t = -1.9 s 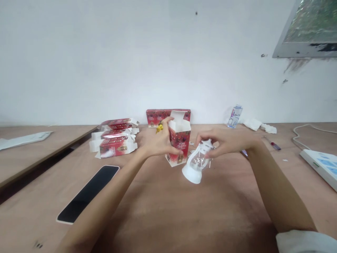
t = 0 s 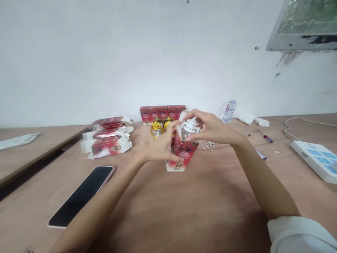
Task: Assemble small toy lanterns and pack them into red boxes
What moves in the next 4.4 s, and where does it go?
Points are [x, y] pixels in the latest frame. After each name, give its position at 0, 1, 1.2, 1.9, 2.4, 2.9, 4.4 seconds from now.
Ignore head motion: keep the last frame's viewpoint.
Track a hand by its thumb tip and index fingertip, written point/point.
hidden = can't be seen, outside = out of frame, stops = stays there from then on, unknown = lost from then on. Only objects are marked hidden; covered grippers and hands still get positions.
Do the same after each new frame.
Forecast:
red lantern box: [182, 150] [183, 149] [182, 149] [180, 142] [196, 116] hidden [188, 115]
gold toy lantern: [168, 125] [168, 125] [168, 125] [168, 125] [168, 125] [168, 125] [165, 154]
left hand: [184, 161]/[183, 125] [183, 158]/[189, 130] [183, 157]/[186, 130] [183, 146]/[170, 116] [186, 160]/[182, 145] [185, 161]/[184, 151] [169, 141]/[176, 146]
right hand: [187, 140]/[185, 124] [189, 127]/[185, 104] [191, 131]/[176, 118] [183, 141]/[172, 121] [196, 118]/[197, 106] unknown

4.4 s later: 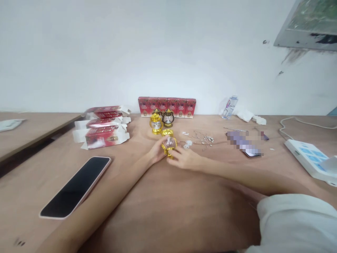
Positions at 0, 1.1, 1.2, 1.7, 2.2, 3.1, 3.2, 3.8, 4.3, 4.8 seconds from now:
gold toy lantern: [169, 146] [175, 149] stops
left hand: [169, 134]/[176, 140] [177, 155]/[178, 142] stops
right hand: [173, 156]/[168, 159] [210, 142]/[211, 145] [210, 140]/[211, 142] [181, 152]/[183, 152] [185, 146]/[185, 147] [195, 142]/[198, 144] [191, 143]/[193, 145] [181, 149]/[185, 153] [213, 139]/[212, 140] [205, 138]/[207, 139]

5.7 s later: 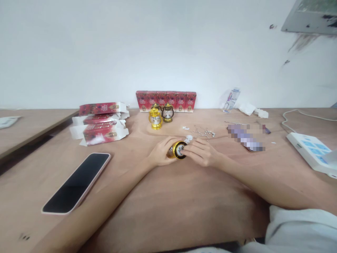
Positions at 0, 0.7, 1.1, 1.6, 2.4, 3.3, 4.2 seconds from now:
gold toy lantern: [177, 150] [178, 152] [170, 140] [170, 143] [170, 142] [172, 143] [172, 145]
small white battery cover: [188, 139] [188, 139] [188, 139] [188, 139] [186, 130] [178, 139] [174, 144]
left hand: [180, 157]/[183, 141] [181, 158]/[183, 143] [173, 145]/[170, 134] [174, 147]/[172, 138] [176, 146]/[173, 137] [179, 149]/[175, 140] [179, 149]/[176, 140]
right hand: [189, 154]/[182, 155] [180, 155]/[185, 145] [197, 128]/[196, 126] [190, 138]/[185, 132] [185, 132]/[183, 128] [180, 140]/[180, 138] [176, 144]/[176, 143]

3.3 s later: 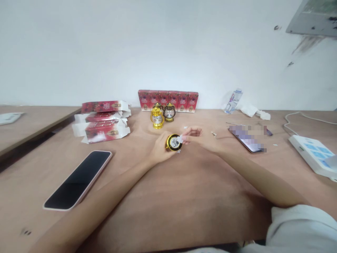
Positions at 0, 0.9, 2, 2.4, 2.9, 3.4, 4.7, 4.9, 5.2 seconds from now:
small white battery cover: [180, 139] [176, 144] [176, 144] [177, 145] [170, 138] [172, 138] [175, 141] stops
right hand: [181, 140]/[182, 138] [177, 144]/[178, 143] [176, 143]/[178, 144] [175, 146]/[179, 138] [182, 140]/[182, 133] [185, 139]/[183, 140] [193, 127]/[192, 128] [193, 127]/[191, 129] [186, 127]/[187, 128]

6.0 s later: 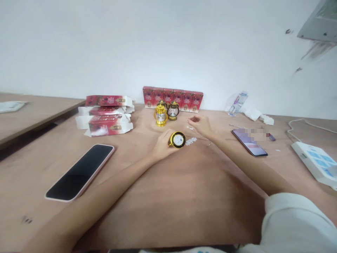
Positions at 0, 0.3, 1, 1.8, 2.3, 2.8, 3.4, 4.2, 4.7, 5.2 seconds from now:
gold toy lantern: [177, 140] [175, 140] [175, 140] [177, 143] [178, 142] [168, 134] [167, 130] stops
small white battery cover: [179, 140] [178, 140] [178, 140] [179, 143] [179, 142] [167, 130] hidden hidden hidden hidden
left hand: [183, 146]/[178, 137] [181, 145]/[179, 136] [182, 146]/[179, 136] [183, 148]/[180, 139] [182, 147]/[179, 135] [175, 136]/[168, 127] [157, 125]/[155, 126] [155, 126]/[159, 126] [154, 126]/[155, 128] [159, 125]/[158, 128]
right hand: [187, 121]/[186, 122] [180, 138]/[180, 139] [182, 143]/[179, 143] [180, 147]/[186, 141] [187, 137]/[189, 131] [212, 136]/[210, 137] [212, 134]/[210, 135] [187, 124]/[189, 129] stops

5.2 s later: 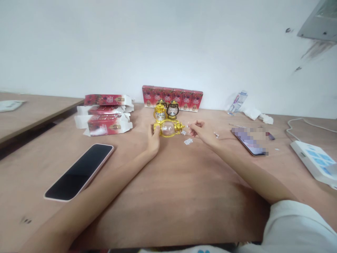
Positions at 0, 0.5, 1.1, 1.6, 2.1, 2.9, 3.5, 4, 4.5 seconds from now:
gold toy lantern: [168, 129] [172, 129] [172, 131] [185, 132] [187, 144] [180, 146] stops
red lantern box: [107, 124] [107, 124] [107, 124] [107, 124] [107, 124] [103, 124] [121, 118] [146, 111] [164, 100]
left hand: [159, 125]/[158, 127] [166, 128]/[162, 125] [163, 127]/[162, 128] [181, 138]/[178, 132] [186, 155]/[185, 142] [140, 129]/[142, 113] unknown
right hand: [186, 124]/[191, 129] [188, 124]/[193, 129] [187, 129]/[190, 133] [200, 109]/[205, 117] [184, 128]/[188, 131] [182, 147]/[177, 137] [182, 127]/[179, 116] [160, 121]/[165, 119] [175, 113]/[174, 118]

